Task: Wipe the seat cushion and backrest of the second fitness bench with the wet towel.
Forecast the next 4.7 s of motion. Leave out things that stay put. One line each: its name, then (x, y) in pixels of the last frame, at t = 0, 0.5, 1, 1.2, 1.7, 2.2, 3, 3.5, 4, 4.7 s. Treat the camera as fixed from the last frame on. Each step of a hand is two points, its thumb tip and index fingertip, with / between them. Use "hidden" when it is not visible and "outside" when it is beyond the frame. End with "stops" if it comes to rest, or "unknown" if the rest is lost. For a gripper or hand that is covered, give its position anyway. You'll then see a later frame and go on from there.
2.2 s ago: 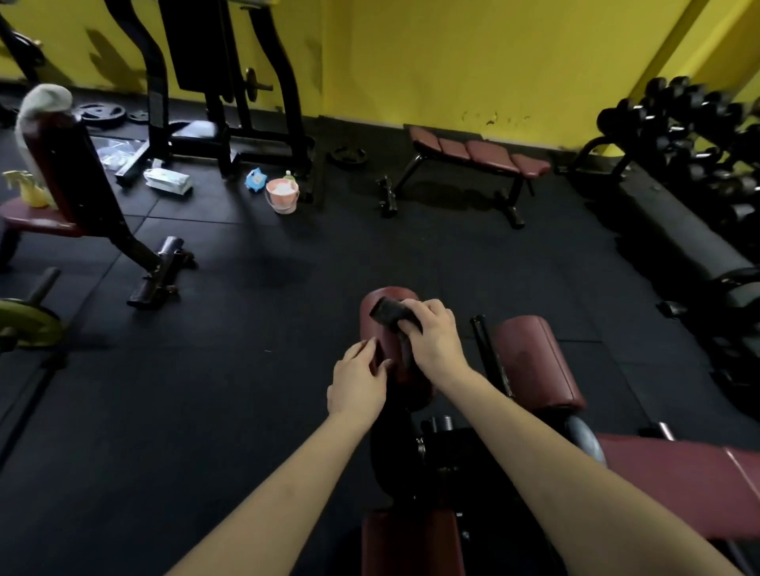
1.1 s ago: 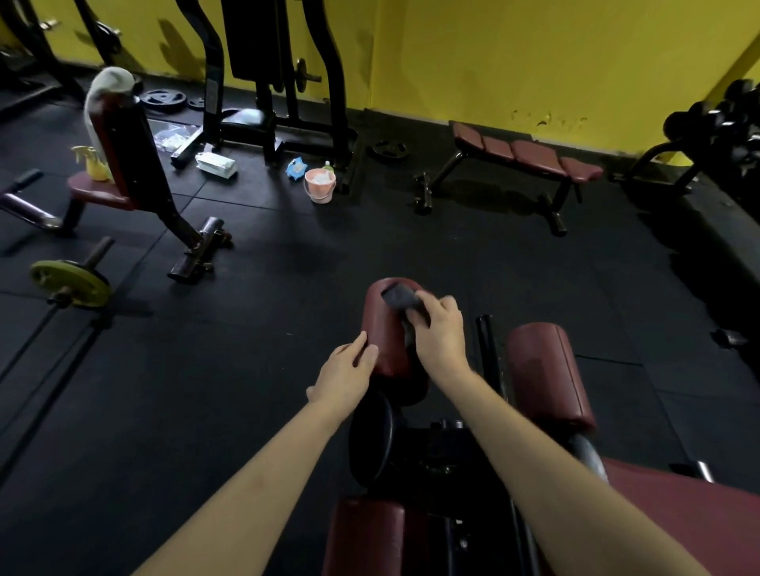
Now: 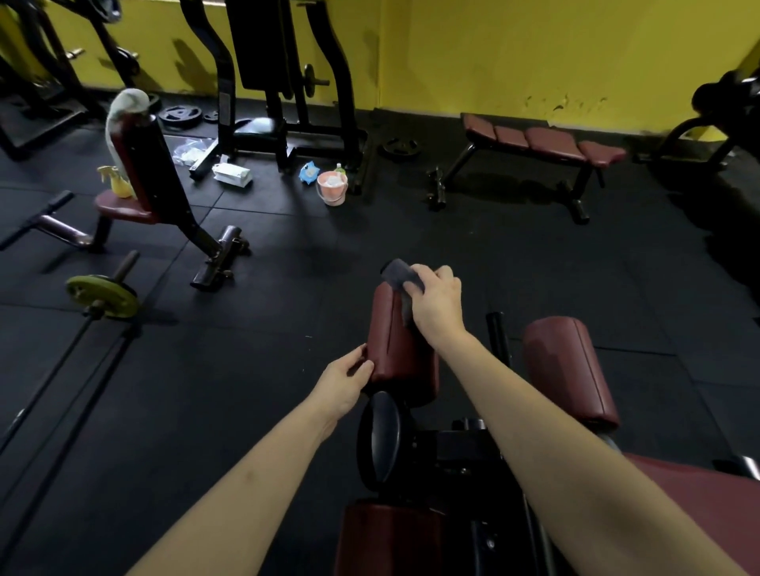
dark gray towel: (401, 278) (411, 279) (399, 302) (409, 274) (406, 281) (404, 323) (412, 274) (403, 305) (401, 348) (402, 327)
left hand: (368, 365)/(369, 345) (381, 359)/(372, 342) (379, 361)/(376, 340) (378, 356)/(372, 336) (377, 357)/(371, 339) (385, 352)/(375, 334) (376, 359)/(366, 339) (376, 357)/(372, 337) (379, 357)/(376, 338) (384, 360)/(374, 340)
right hand: (412, 279)/(414, 268) (422, 283)/(423, 272) (410, 305)/(409, 290) (419, 278)/(422, 267) (415, 284)/(419, 272) (416, 328)/(415, 313) (420, 277)/(424, 267) (412, 309)/(414, 296) (410, 356)/(407, 340) (415, 336)/(416, 322)

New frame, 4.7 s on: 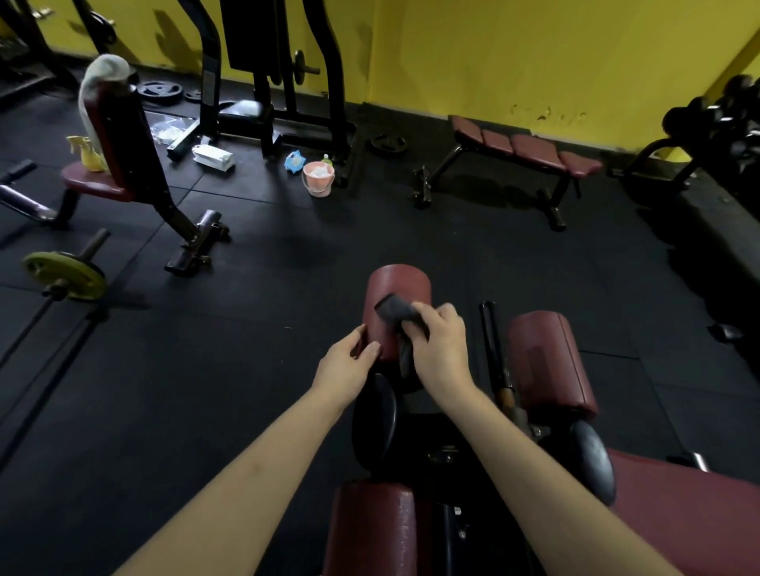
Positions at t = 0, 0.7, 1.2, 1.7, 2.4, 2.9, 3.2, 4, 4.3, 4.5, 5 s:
dark gray towel: (398, 312) (394, 293) (403, 331) (401, 277) (412, 281) (482, 329) (598, 358) (562, 357) (552, 313) (565, 333) (562, 304)
left hand: (378, 344)/(367, 325) (368, 344)/(363, 329) (385, 338)/(372, 316) (381, 336)/(368, 321) (378, 340)/(366, 324) (383, 347)/(391, 326) (483, 371)/(491, 347) (574, 392)/(552, 368) (566, 393)/(545, 363) (566, 395)/(545, 365) (551, 397)/(531, 369)
right hand: (411, 321)/(411, 308) (403, 297)/(406, 285) (410, 342)/(412, 325) (407, 282)/(412, 270) (420, 285)/(422, 274) (488, 327)/(492, 309) (604, 356)/(610, 339) (574, 364)/(568, 351) (563, 318)/(558, 309) (575, 342)/(570, 331) (569, 309)/(568, 292)

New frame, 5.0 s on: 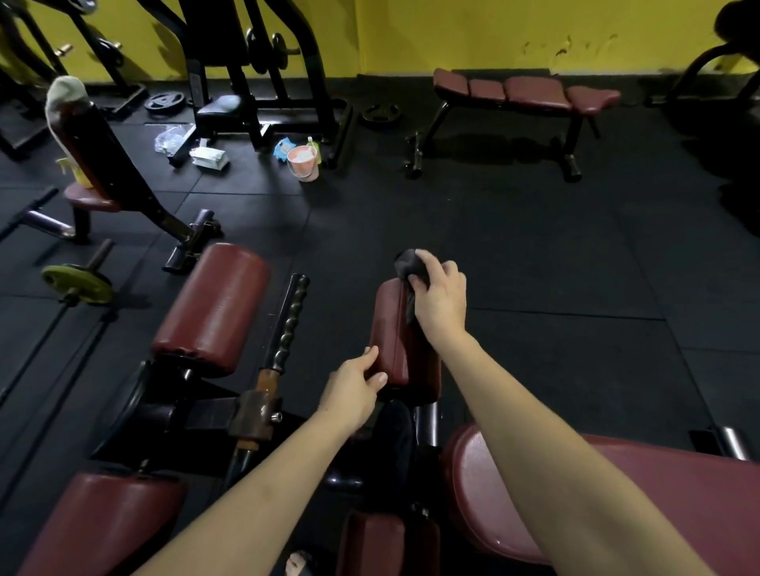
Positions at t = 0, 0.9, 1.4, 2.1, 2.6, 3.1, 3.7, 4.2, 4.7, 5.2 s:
dark gray towel: (411, 267) (400, 337) (404, 284) (406, 280) (409, 326) (418, 348) (411, 341) (405, 341) (394, 302) (401, 315)
left hand: (381, 374)/(373, 344) (389, 357)/(378, 337) (374, 363)/(372, 340) (378, 365)/(373, 338) (378, 364)/(373, 339) (381, 358)/(373, 336) (383, 356)/(373, 334) (376, 360)/(373, 338) stops
right hand: (417, 273)/(419, 253) (415, 341)/(408, 321) (415, 287)/(411, 271) (408, 287)/(414, 267) (408, 335)/(417, 320) (415, 357)/(416, 342) (412, 350)/(414, 332) (410, 345)/(407, 329) (403, 304)/(396, 291) (408, 322)/(407, 299)

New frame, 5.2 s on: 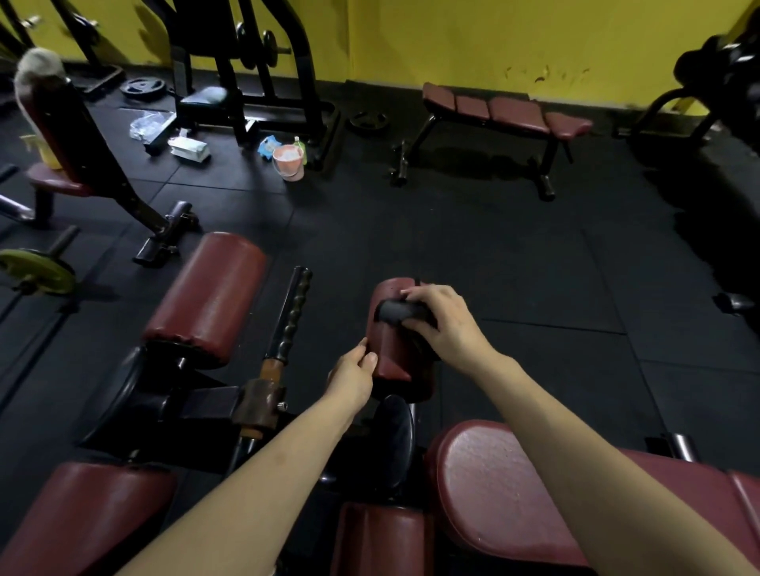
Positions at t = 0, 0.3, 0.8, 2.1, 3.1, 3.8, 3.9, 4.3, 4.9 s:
dark gray towel: (403, 312) (406, 319) (405, 286) (413, 292) (415, 274) (411, 306) (414, 342) (409, 287) (414, 286)
right hand: (409, 320)/(408, 298) (416, 329)/(420, 288) (398, 286)/(411, 271) (413, 290)/(418, 285) (413, 271)/(421, 268) (411, 301)/(419, 297) (415, 342)/(420, 335) (411, 283)/(419, 280) (415, 284)/(423, 284)

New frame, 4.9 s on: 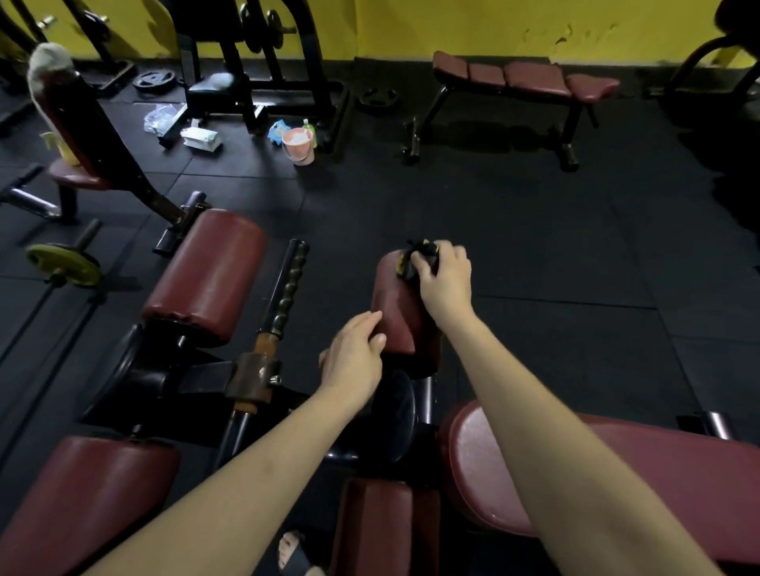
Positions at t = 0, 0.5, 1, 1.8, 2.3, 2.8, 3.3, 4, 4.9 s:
dark gray towel: (417, 258) (419, 249) (442, 343) (584, 532) (552, 483) (515, 458) (526, 461) (539, 472) (513, 448)
left hand: (381, 336)/(376, 311) (398, 332)/(382, 306) (400, 336)/(388, 307) (502, 422)/(508, 385) (502, 518)/(499, 490) (476, 509)/(471, 483) (480, 501)/(477, 480) (507, 469)/(488, 457) (457, 465)/(452, 440)
right hand: (417, 255)/(427, 255) (418, 244)/(426, 244) (445, 330)/(443, 333) (593, 535)/(571, 506) (557, 490)/(560, 487) (524, 446)/(531, 434) (534, 447)/(536, 440) (536, 441)/(534, 432) (501, 458)/(512, 424)

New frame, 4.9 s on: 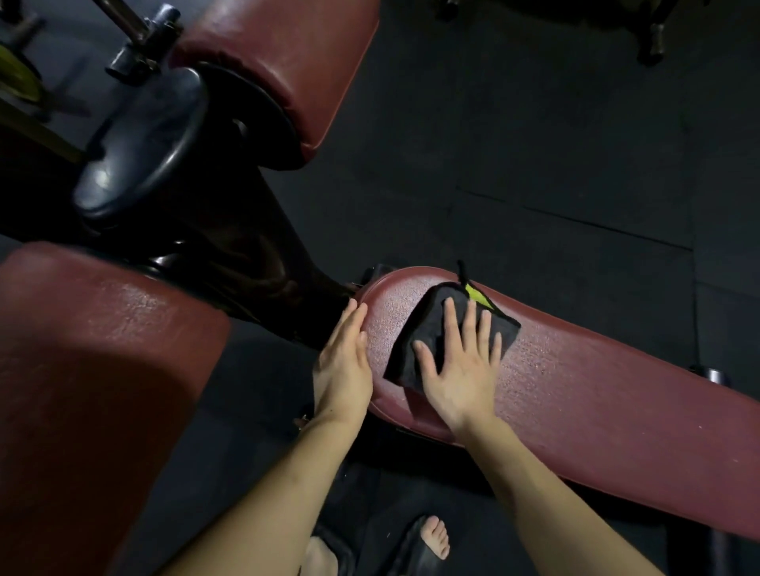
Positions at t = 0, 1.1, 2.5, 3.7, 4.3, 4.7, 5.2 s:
dark gray towel: (444, 331) (437, 294) (388, 344) (425, 271) (462, 278) (499, 293) (532, 323)
left hand: (358, 334)/(362, 304) (358, 335)/(362, 306) (330, 342)/(345, 326) (369, 313)/(371, 293) (388, 299)/(392, 275) (396, 308)/(397, 279) (392, 306)/(396, 277)
right hand: (423, 340)/(453, 302) (446, 297)/(453, 268) (385, 367)/(380, 337) (427, 282)/(430, 266) (460, 293)/(464, 274) (491, 300)/(498, 288) (522, 332)/(536, 324)

